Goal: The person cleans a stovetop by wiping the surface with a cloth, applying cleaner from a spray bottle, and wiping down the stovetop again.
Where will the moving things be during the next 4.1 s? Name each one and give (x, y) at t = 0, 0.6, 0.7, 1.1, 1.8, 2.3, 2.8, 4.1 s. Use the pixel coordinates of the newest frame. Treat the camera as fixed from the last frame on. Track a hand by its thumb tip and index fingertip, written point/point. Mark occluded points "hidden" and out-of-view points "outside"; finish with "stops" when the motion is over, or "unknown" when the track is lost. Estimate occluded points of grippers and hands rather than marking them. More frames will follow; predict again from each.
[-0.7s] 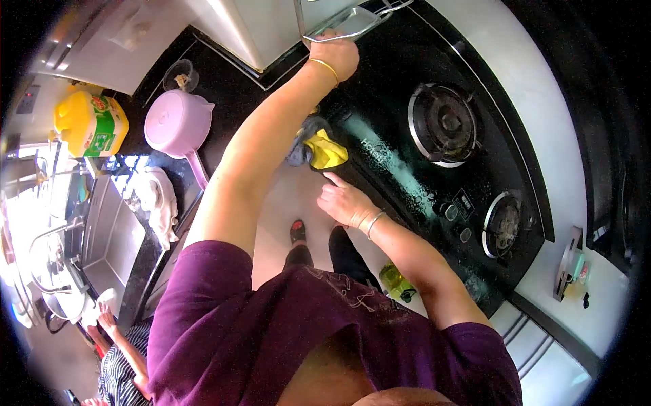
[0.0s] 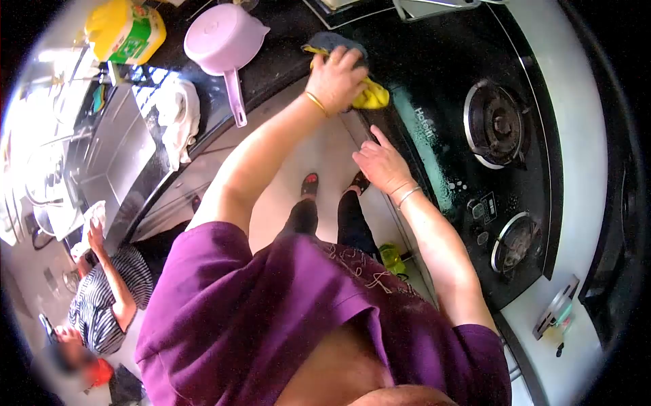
gray and yellow cleaning cloth: (347, 69) (362, 91) (391, 90) (449, 60) outside (451, 13) (436, 103) (226, 235)
left hand: (361, 86)/(362, 71) (360, 69)/(355, 64) (383, 79)/(381, 74) (348, 44)/(334, 28) (344, 31)/(314, 14) (344, 33)/(315, 14) (345, 32)/(312, 11) (206, 247)/(205, 228)
right hand: (362, 162)/(363, 161) (372, 142)/(374, 134) (387, 125)/(402, 104) (461, 54)/(452, 43) outside (469, 14)/(458, 1) (463, 106)/(448, 80) (212, 246)/(206, 229)

